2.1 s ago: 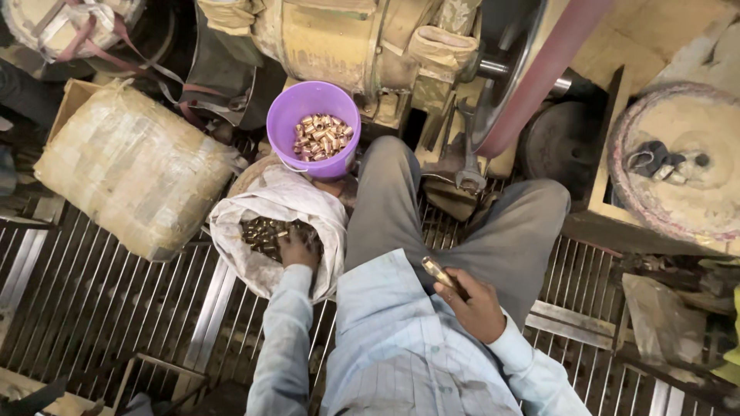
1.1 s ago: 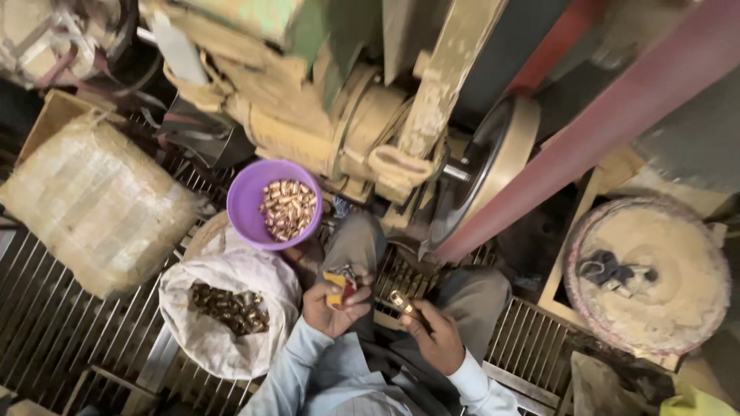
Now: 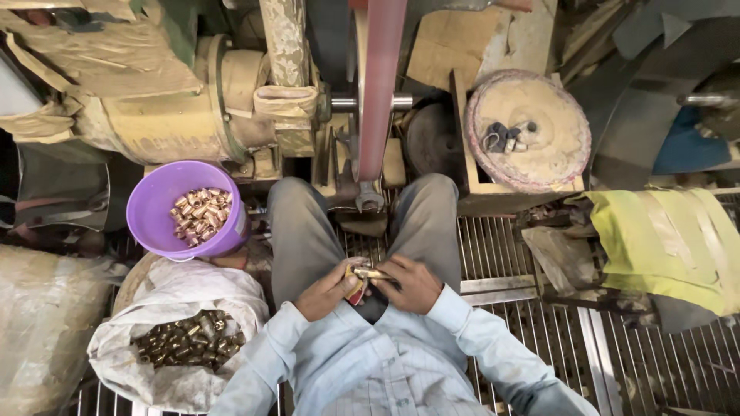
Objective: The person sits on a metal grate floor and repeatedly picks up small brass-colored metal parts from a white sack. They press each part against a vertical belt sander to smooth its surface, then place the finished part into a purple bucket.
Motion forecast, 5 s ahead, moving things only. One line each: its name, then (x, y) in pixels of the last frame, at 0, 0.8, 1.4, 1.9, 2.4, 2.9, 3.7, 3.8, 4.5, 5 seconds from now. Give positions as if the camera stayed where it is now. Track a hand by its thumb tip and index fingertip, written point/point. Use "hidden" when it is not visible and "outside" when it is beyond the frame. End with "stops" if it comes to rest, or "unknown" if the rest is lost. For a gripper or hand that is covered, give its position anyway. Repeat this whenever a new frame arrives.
brass-tipped holding rod: (379, 275) (386, 211) (388, 192) (386, 186) (387, 183) (389, 183) (386, 187) (386, 191) (368, 242) (369, 244)
small brass sleeve: (361, 272) (370, 210) (370, 192) (368, 186) (369, 184) (370, 184) (369, 187) (369, 191) (360, 239) (359, 240)
yellow and red pad: (354, 287) (361, 225) (363, 206) (362, 200) (364, 199) (366, 198) (366, 199) (365, 201) (360, 215) (356, 226)
left hand: (355, 279)/(366, 265) (365, 217)/(372, 214) (367, 196)/(373, 200) (365, 190)/(371, 195) (366, 189)/(372, 192) (368, 189)/(374, 193) (369, 192)/(372, 192) (367, 195)/(370, 191) (356, 217)/(360, 229) (353, 212)/(361, 230)
right hand: (378, 285)/(378, 270) (389, 217)/(391, 208) (389, 195)/(391, 188) (384, 190)/(384, 182) (384, 187)/(381, 180) (385, 191)/(383, 181) (385, 194)/(383, 186) (385, 200)/(386, 193) (369, 249)/(369, 241) (364, 251)/(376, 259)

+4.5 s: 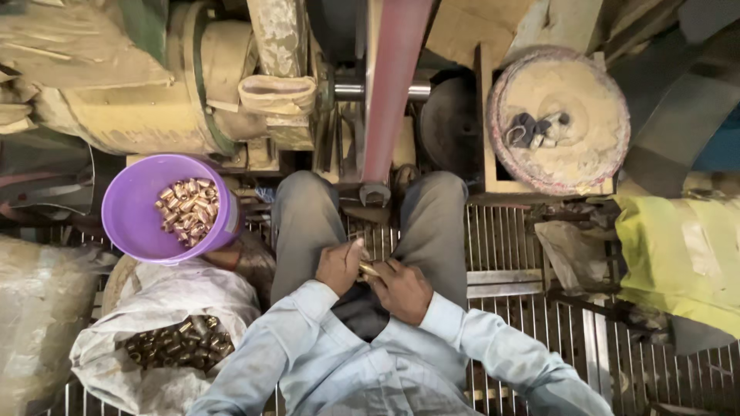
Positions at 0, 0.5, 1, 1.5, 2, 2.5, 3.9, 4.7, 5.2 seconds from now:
brass-tipped holding rod: (371, 272) (371, 271) (402, 272) (402, 260) (394, 203) (392, 189) (391, 191) (392, 241) (389, 217)
small brass sleeve: (362, 266) (361, 266) (379, 265) (378, 254) (375, 202) (373, 189) (374, 192) (372, 237) (372, 215)
yellow and red pad: (363, 238) (358, 253) (363, 274) (372, 267) (369, 217) (369, 206) (371, 209) (364, 250) (366, 231)
left hand: (359, 242)/(362, 251) (355, 237)/(363, 253) (352, 251)/(364, 250) (369, 262)/(377, 241) (371, 209)/(379, 205) (371, 194)/(377, 197) (373, 198)/(379, 201) (370, 243)/(377, 228) (368, 221)/(375, 210)
right hand: (371, 280)/(372, 270) (366, 278)/(379, 288) (396, 281)/(398, 286) (400, 272)/(404, 262) (393, 211)/(395, 197) (390, 195)/(391, 187) (391, 198)/(391, 193) (390, 251)/(396, 233) (399, 220)/(398, 209)

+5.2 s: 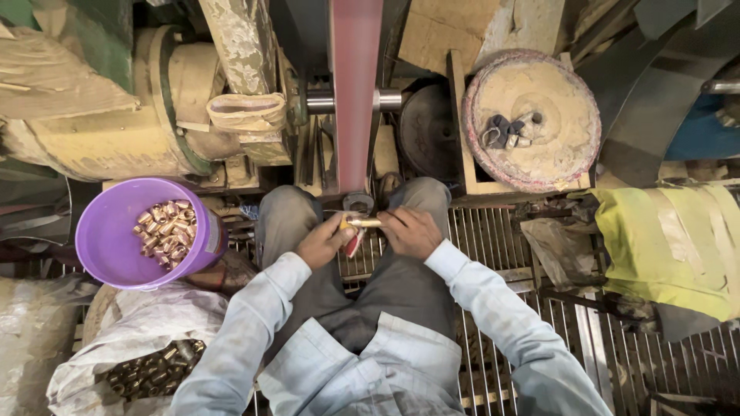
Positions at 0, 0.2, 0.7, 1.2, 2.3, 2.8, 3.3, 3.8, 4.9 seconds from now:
brass-tipped holding rod: (372, 223) (370, 204) (369, 189) (374, 189) (378, 198) (371, 191) (369, 192) (376, 189) (365, 194)
small brass sleeve: (355, 222) (353, 203) (353, 191) (355, 190) (355, 200) (353, 192) (352, 193) (354, 191) (347, 194)
yellow and red pad: (350, 238) (350, 220) (352, 209) (353, 207) (351, 216) (351, 209) (353, 209) (354, 208) (347, 212)
left hand: (352, 228)/(359, 216) (351, 210)/(359, 206) (352, 198)/(359, 197) (353, 196)/(360, 196) (352, 209)/(357, 201) (351, 200)/(359, 197) stops
right hand: (382, 226)/(381, 215) (381, 208)/(377, 200) (379, 195)/(377, 184) (375, 194)/(373, 184) (380, 205)/(378, 194) (375, 198)/(374, 184) (376, 191)/(382, 197) (374, 184)/(382, 202) (374, 199)/(371, 186)

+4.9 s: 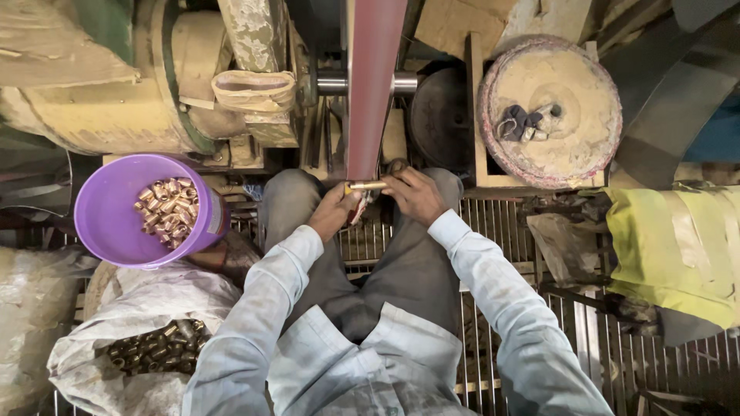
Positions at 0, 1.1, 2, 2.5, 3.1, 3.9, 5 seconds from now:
brass-tipped holding rod: (377, 186) (369, 238) (324, 288) (335, 302) (338, 305) (346, 312) (347, 293)
small brass sleeve: (357, 186) (351, 233) hidden hidden hidden hidden hidden
yellow and red pad: (356, 203) (344, 246) (207, 319) (136, 357) hidden hidden hidden
left hand: (358, 194)/(365, 193) (349, 243)/(356, 228) (110, 223)/(99, 218) (148, 334)/(150, 340) (187, 322)/(169, 328) (168, 364)/(166, 352) (195, 340)/(189, 336)
right hand: (385, 192)/(383, 178) (383, 242)/(384, 254) (335, 296)/(337, 308) (340, 308)/(327, 313) (341, 321)/(333, 314) (344, 321)/(341, 303) (348, 300)/(344, 282)

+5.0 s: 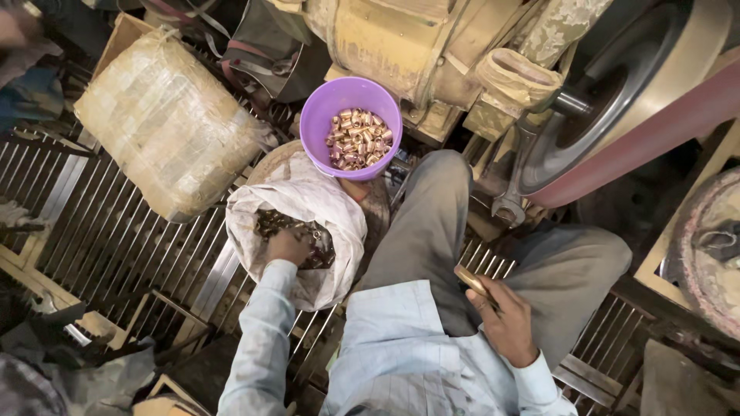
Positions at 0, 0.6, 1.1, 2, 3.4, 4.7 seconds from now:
brass-tipped holding rod: (474, 284) (457, 279) (449, 284) (500, 298) (481, 289) (481, 289)
small brass sleeve: hidden hidden (422, 254) (470, 271) (464, 275) (462, 269)
yellow and red pad: hidden hidden (402, 257) (448, 287) (441, 273) (452, 250)
left hand: (307, 239)/(303, 233) (301, 231)/(297, 224) (422, 261)/(428, 244) (460, 276)/(473, 263) (462, 265)/(462, 270) (456, 238)/(447, 234)
right hand: (471, 291)/(477, 274) (456, 292)/(466, 274) (457, 297)/(466, 280) (499, 306)/(515, 293) (481, 303)/(495, 287) (476, 298)/(486, 281)

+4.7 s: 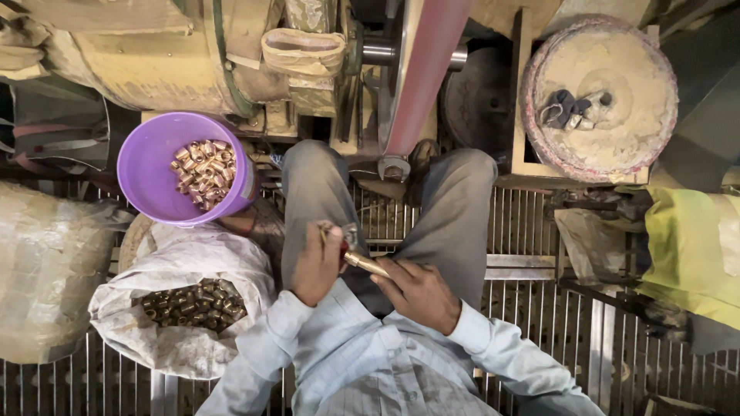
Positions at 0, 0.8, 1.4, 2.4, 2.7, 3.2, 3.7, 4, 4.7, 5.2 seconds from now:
brass-tipped holding rod: (376, 269) (362, 261) (372, 256) (420, 242) (414, 194) (417, 163) (418, 163) (419, 163) (421, 163) (416, 159)
small brass sleeve: (354, 259) (352, 256) (357, 248) (389, 233) (392, 192) (397, 160) stops
yellow and red pad: (340, 243) (354, 247) (350, 260) (378, 246) (381, 206) (389, 177) stops
left hand: (335, 232)/(330, 230) (342, 233)/(351, 243) (341, 230)/(355, 238) (382, 241)/(391, 226) (387, 198)/(394, 189) (396, 166)/(404, 167) stops
right hand: (376, 280)/(376, 260) (358, 271)/(360, 254) (374, 255)/(370, 261) (415, 250)/(418, 232) (419, 201)/(420, 185) (423, 170)/(425, 156) (423, 169)/(423, 155) (424, 163)/(423, 160) (422, 156)/(424, 172) (422, 167)/(423, 151)

